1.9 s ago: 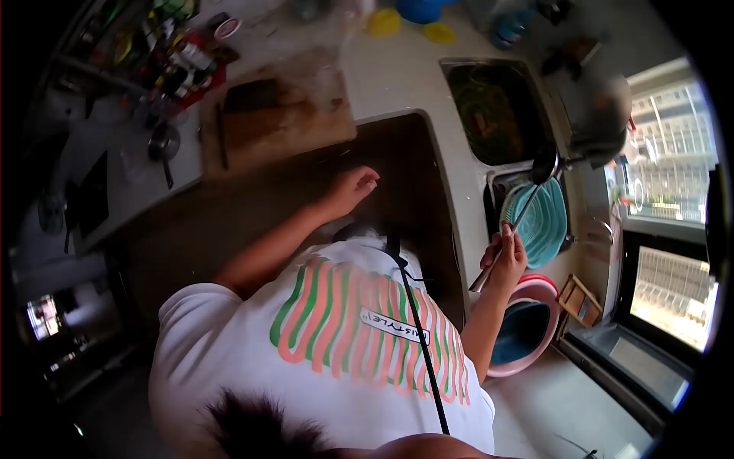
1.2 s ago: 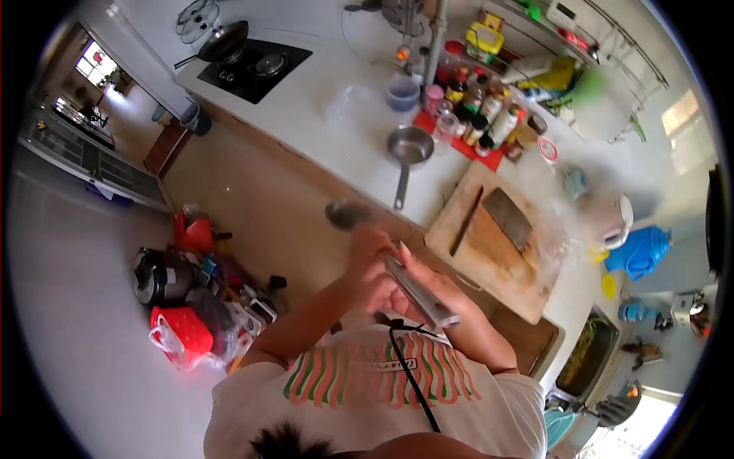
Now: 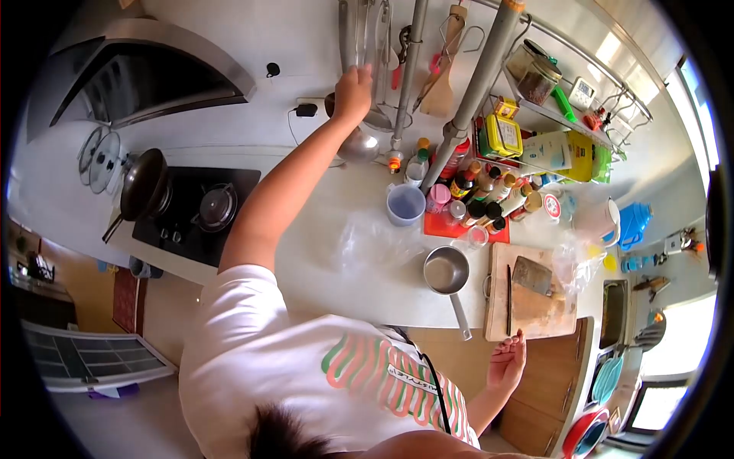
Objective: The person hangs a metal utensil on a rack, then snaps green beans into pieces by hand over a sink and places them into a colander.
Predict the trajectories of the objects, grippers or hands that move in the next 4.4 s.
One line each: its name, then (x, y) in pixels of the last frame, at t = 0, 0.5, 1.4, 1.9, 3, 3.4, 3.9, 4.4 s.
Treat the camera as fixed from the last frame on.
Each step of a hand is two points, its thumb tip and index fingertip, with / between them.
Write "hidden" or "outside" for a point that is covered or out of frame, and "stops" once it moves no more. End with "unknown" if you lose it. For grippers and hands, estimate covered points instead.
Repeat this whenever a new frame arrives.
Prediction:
left hand: (368, 64)/(364, 78) (360, 90)/(363, 92) (354, 82)/(360, 84) (355, 78)/(362, 79) (393, 133)/(384, 128) (532, 315)/(531, 312) (557, 321)/(554, 321) (607, 318)/(604, 318)
right hand: (522, 343)/(520, 330) (509, 381)/(509, 374) (524, 386)/(525, 379) (523, 382)/(524, 374) (529, 398)/(533, 390) (554, 429)/(558, 417) (590, 403)/(590, 393) (602, 393)/(601, 391)

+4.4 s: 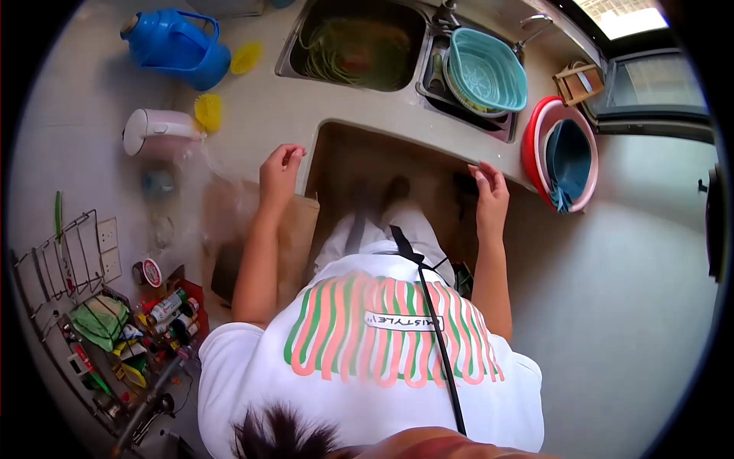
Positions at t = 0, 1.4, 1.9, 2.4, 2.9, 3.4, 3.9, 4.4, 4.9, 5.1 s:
left hand: (301, 151)/(303, 151) (391, 49)/(387, 51) outside outside outside outside outside outside outside outside
right hand: (481, 174)/(481, 164) (451, 69)/(447, 67) outside outside (387, 6)/outside outside outside outside outside outside

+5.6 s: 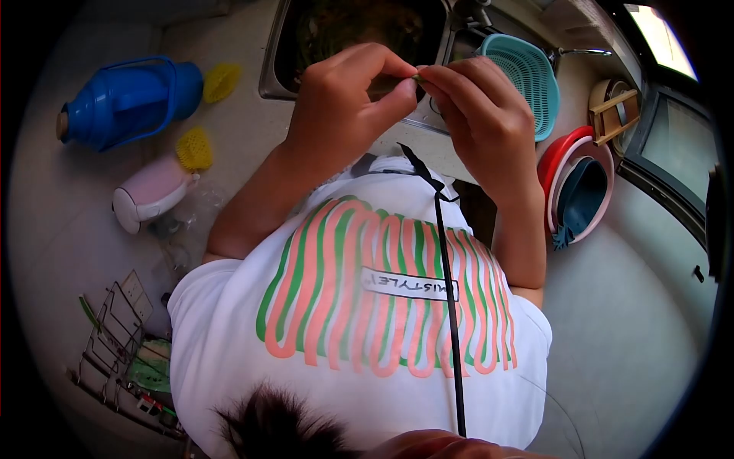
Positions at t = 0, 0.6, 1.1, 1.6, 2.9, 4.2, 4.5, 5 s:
long green bean: (413, 77) (405, 61) (381, 71) (381, 63) (410, 81) (390, 61) (378, 50) (394, 61)
left hand: (406, 87)/(406, 72) (408, 61)/(416, 42) (414, 80)/(410, 75) (406, 73)/(408, 63) (392, 79)/(404, 70) (387, 36)/(396, 24) (415, 74)/(413, 64) (410, 74)/(408, 62)
right hand: (434, 91)/(428, 75) (420, 87)/(428, 76) (431, 93)/(434, 77) (509, 92)/(523, 73) (432, 94)/(430, 76) (414, 84)/(421, 70) (430, 86)/(433, 71) (446, 89)/(443, 66)

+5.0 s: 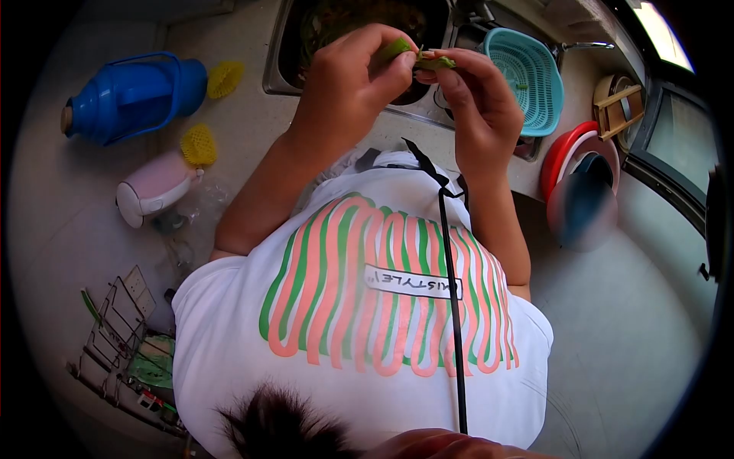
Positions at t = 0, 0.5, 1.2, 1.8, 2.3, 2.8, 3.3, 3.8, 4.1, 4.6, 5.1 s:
long green bean: (395, 48) (383, 35) (415, 73) (379, 76) (387, 57) (383, 57) (416, 66) (418, 81) (423, 82) (428, 76) (410, 67)
left hand: (411, 61)/(408, 50) (393, 67)/(396, 34) (411, 80)/(414, 71) (391, 29)/(407, 26) (408, 65)/(409, 63) (403, 64)/(400, 62) (418, 80)/(427, 36) (423, 95)/(416, 40) (423, 99)/(427, 67) (423, 79)/(428, 65) (415, 48)/(423, 37)
right hand: (446, 75)/(443, 52) (549, 90)/(571, 84) (441, 78)/(441, 63) (420, 74)/(420, 63) (430, 76)/(432, 63) (449, 80)/(447, 57) (510, 82)/(518, 63) (438, 78)/(435, 66) (450, 83)/(447, 68) (447, 86)/(445, 69) (431, 79)/(440, 60)

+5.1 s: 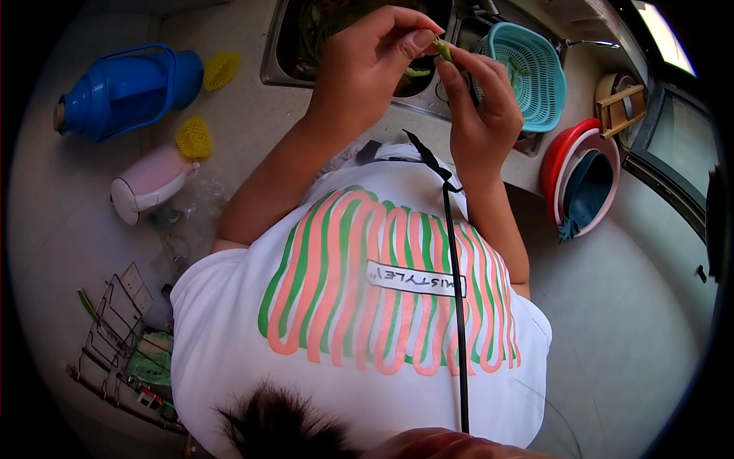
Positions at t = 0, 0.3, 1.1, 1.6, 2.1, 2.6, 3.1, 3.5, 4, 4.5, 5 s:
long green bean: (417, 60) (395, 61) (417, 52) (395, 43) (433, 61) (427, 64) (422, 63) (422, 56) (410, 30) (411, 37) (426, 63)
left hand: (425, 40)/(433, 29) outside (436, 58)/(437, 46) (422, 51)/(417, 37) (427, 75)/outside (422, 80)/(419, 61) (419, 70)/(417, 60) (421, 57)/(420, 48) (419, 25)/(418, 22) (428, 39)/(441, 14) (425, 70)/(430, 41)
right hand: (439, 73)/(449, 54) (432, 77)/(443, 62) (447, 73)/(451, 56) (513, 81)/(515, 64) (437, 80)/(437, 57) (457, 58)/(458, 43) (441, 73)/(439, 63) (441, 68)/(443, 60) (448, 65)/(445, 48) (519, 70)/(523, 57) (444, 80)/(448, 57)

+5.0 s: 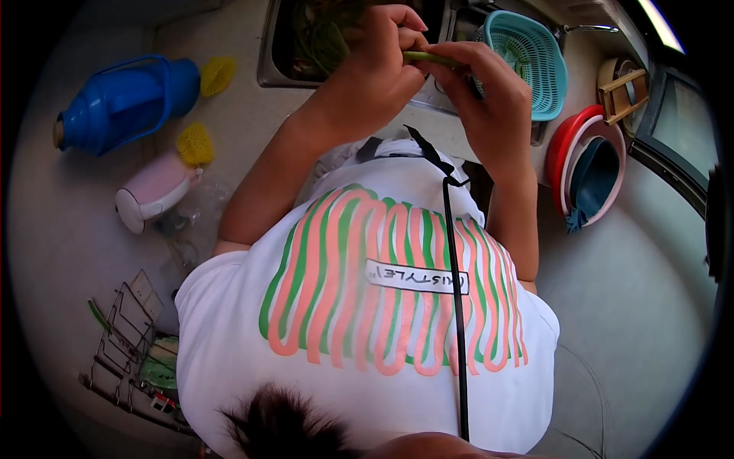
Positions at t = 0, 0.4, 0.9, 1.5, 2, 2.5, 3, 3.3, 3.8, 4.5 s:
long green bean: (417, 56) (422, 50) (421, 62) (419, 57) (426, 62) (414, 49) (405, 45) (376, 58) (385, 50) hidden
left hand: (417, 63)/(420, 33) (411, 57)/(412, 45) (414, 65)/(415, 53) (413, 69)/(423, 46) (417, 64)/(419, 53) (405, 45)/(411, 38) (404, 33)/(410, 23) (383, 13)/outside (414, 50)/(411, 44) (383, 34)/(390, 43)
right hand: (437, 72)/(439, 48) (444, 65)/(444, 47) (439, 72)/(437, 58) (445, 71)/(439, 60) (439, 76)/(439, 64) (429, 63)/(429, 50) (428, 65)/(435, 52) (424, 69)/(429, 54) (435, 60)/(433, 44) (515, 63)/(525, 51)

